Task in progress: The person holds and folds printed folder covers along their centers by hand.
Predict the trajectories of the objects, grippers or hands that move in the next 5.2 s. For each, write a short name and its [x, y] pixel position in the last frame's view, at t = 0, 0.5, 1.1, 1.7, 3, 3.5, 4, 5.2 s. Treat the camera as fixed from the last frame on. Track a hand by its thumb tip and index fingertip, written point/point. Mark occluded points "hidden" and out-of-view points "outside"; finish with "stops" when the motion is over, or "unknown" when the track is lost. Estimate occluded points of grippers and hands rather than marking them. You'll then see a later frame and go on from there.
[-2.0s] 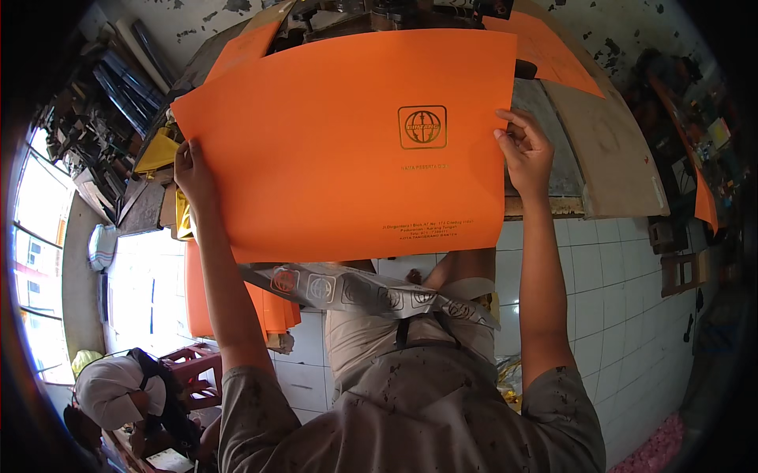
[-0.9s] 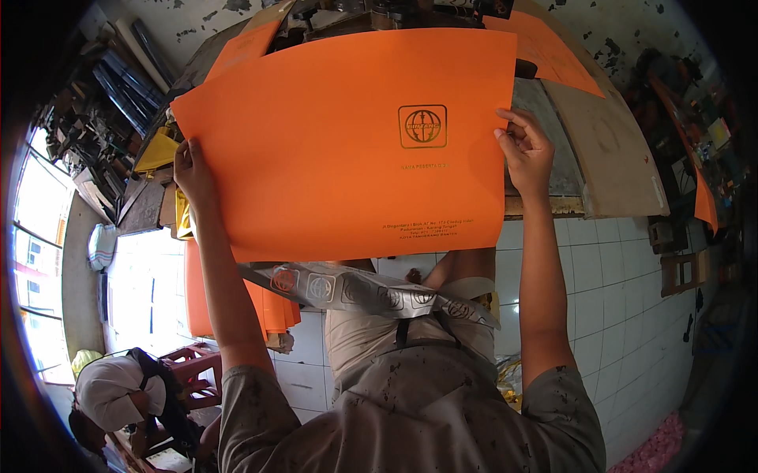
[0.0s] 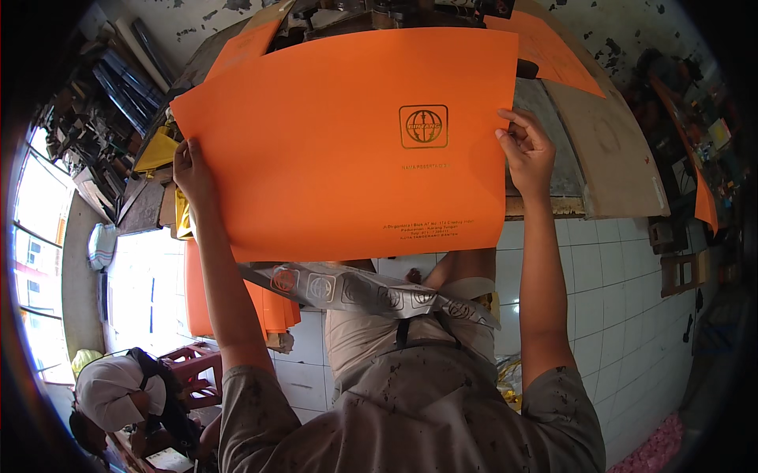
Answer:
orange folder cover with gold globe logo: [347, 143] [347, 143] [347, 142] [359, 132] outside outside outside outside
left hand: [193, 139]/[195, 140] [193, 140]/[195, 139] [193, 139]/[196, 139] [166, 153]/[173, 148] [117, 38]/[133, 29] [113, 46]/[129, 39] [110, 45]/[126, 38] [110, 36]/[127, 27]
right hand: [501, 129]/[500, 112] [500, 128]/[500, 111] [500, 128]/[499, 111] [535, 153]/[541, 125] [633, 26]/[635, 3] [628, 21]/[627, 4] [626, 22]/[625, 6] outside

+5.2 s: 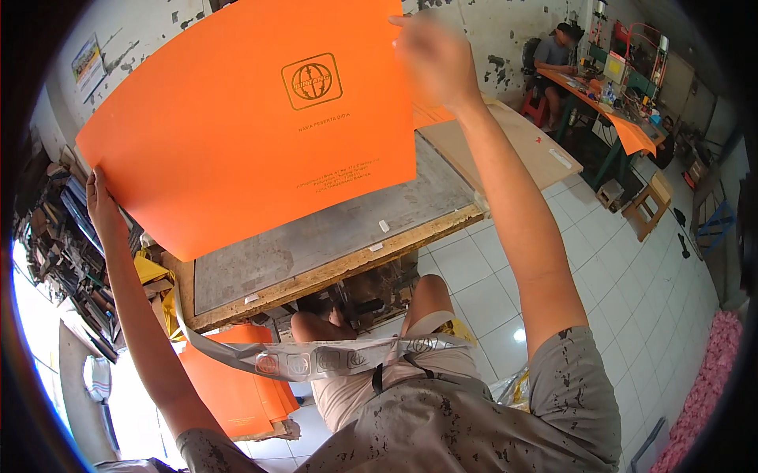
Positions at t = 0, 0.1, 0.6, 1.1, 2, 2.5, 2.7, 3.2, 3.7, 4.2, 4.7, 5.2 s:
orange folder cover with gold globe logo: [252, 124] [245, 120] [234, 91] [226, 77] [220, 73] [222, 74] [220, 76] [219, 75] stops
left hand: [96, 169]/[105, 163] [94, 163]/[103, 158] [83, 127]/[91, 125] [79, 118]/[86, 117] [75, 114]/[82, 113] [75, 115]/[83, 114] [75, 116]/[82, 116] stops
right hand: [397, 43]/[391, 23] [390, 33]/[384, 13] outside outside outside outside outside outside outside outside stops

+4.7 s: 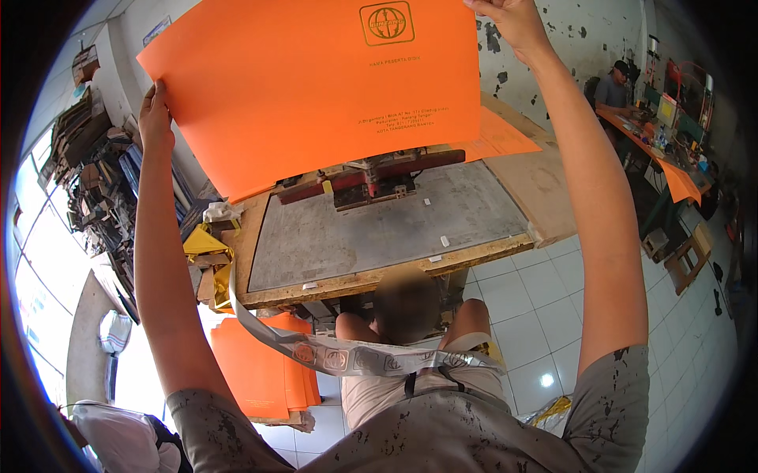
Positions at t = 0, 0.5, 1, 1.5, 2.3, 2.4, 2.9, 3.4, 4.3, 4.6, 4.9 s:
orange folder cover with gold globe logo: [317, 74] [317, 75] [313, 79] [316, 78] [316, 73] [316, 75] [324, 84] [327, 114] [336, 144] [330, 137] [335, 129]
left hand: [158, 79]/[164, 80] [158, 81]/[164, 82] [157, 85]/[165, 85] [158, 85]/[166, 86] [157, 72]/[166, 72] [157, 74]/[166, 74] [158, 91]/[166, 89] [148, 134]/[159, 129] [142, 163]/[152, 153] [144, 157]/[151, 150] [154, 150]/[156, 144]
right hand: [468, 1]/outside [467, 1]/outside [463, 4]/outside [465, 5]/outside [469, 3]/outside [469, 4]/outside [473, 16]/outside [488, 44]/[483, 22] [500, 90]/[497, 34] [487, 85]/[486, 32] [486, 87]/[483, 35]

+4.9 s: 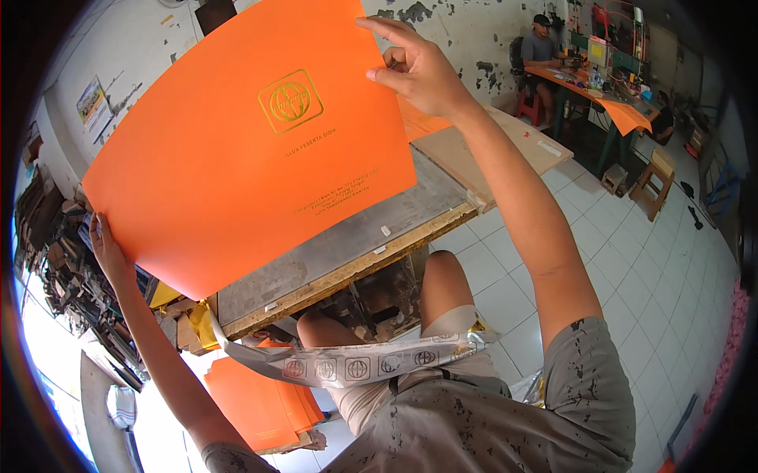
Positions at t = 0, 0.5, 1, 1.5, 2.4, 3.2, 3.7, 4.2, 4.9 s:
orange folder cover with gold globe logo: [246, 154] [253, 146] [262, 130] [248, 131] [251, 141] [332, 253] [336, 261] [336, 257] [335, 254]
left hand: [100, 216]/[101, 210] [107, 204]/[107, 203] [111, 184]/[113, 175] [120, 182]/[115, 169] [121, 193]/[115, 182] [218, 285]/[196, 278] [247, 391]/[199, 397] [218, 360]/[188, 358] [263, 300]/[243, 290]
right hand: [373, 72]/[358, 24] [374, 72]/[362, 27] [382, 58]/[373, 16] [376, 58]/[368, 21] [378, 71]/[368, 33] [417, 203]/[408, 181] stops

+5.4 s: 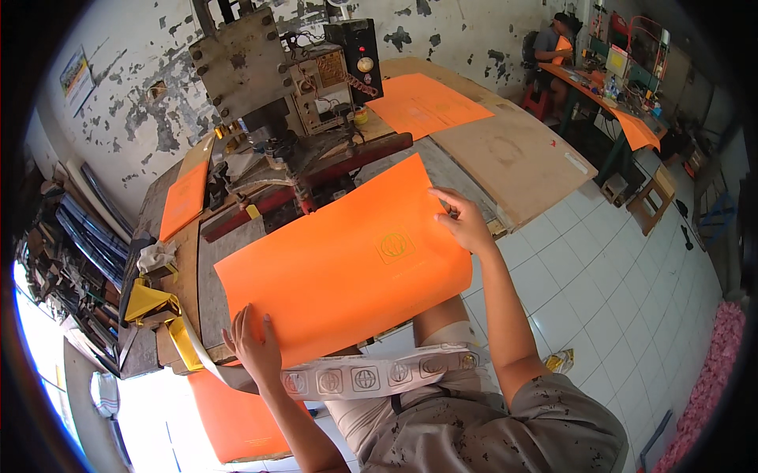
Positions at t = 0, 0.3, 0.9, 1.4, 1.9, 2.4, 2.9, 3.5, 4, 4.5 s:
orange folder cover with gold globe logo: [343, 267] [345, 266] [352, 264] [347, 280] [304, 342] [342, 329] [337, 290] [246, 310] [248, 301] [248, 302]
left hand: [264, 319]/[247, 309] [261, 319]/[241, 310] [264, 322]/[237, 309] [234, 363]/[214, 341] [246, 338]/[237, 316] [291, 328]/[302, 302] [295, 346]/[284, 327] [203, 341]/[189, 343] [201, 352]/[186, 334] [205, 346]/[192, 326]
right hand: [439, 217]/[430, 192] [440, 217]/[431, 191] [445, 214]/[441, 191] [479, 233]/[477, 205] [356, 285]/[352, 273] [394, 280]/[388, 259] [435, 259]/[421, 241] [533, 160]/[533, 157] [490, 125]/[509, 115] [389, 116]/[408, 97]

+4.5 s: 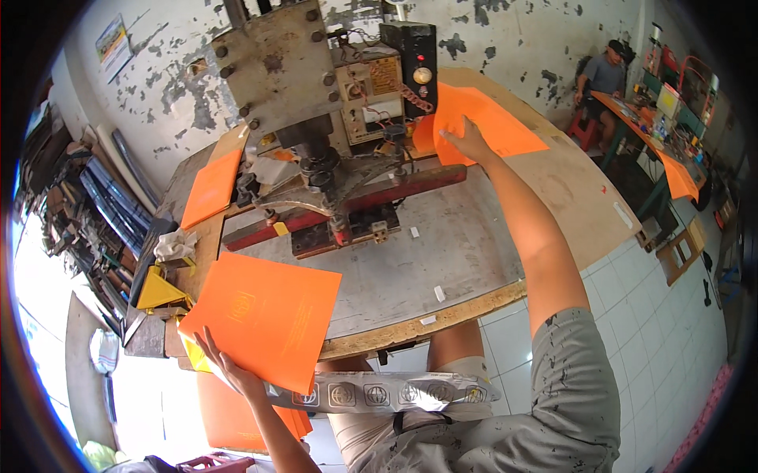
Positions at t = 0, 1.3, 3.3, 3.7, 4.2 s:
orange folder cover with gold globe logo: [265, 317] [231, 398] stops
orange folder cover with gold globe logo and name window: [474, 125] [451, 362] [389, 365] [382, 366] [338, 238]
left hand: [215, 353]/[204, 329] [394, 369]/[442, 352] [313, 371]/[313, 349] [308, 363]/[314, 345] [187, 234]/[154, 194]
right hand: [442, 134]/[462, 115] [471, 453]/[455, 453] [491, 330]/[482, 326] [483, 326]/[476, 328] [513, 40]/[494, 53]

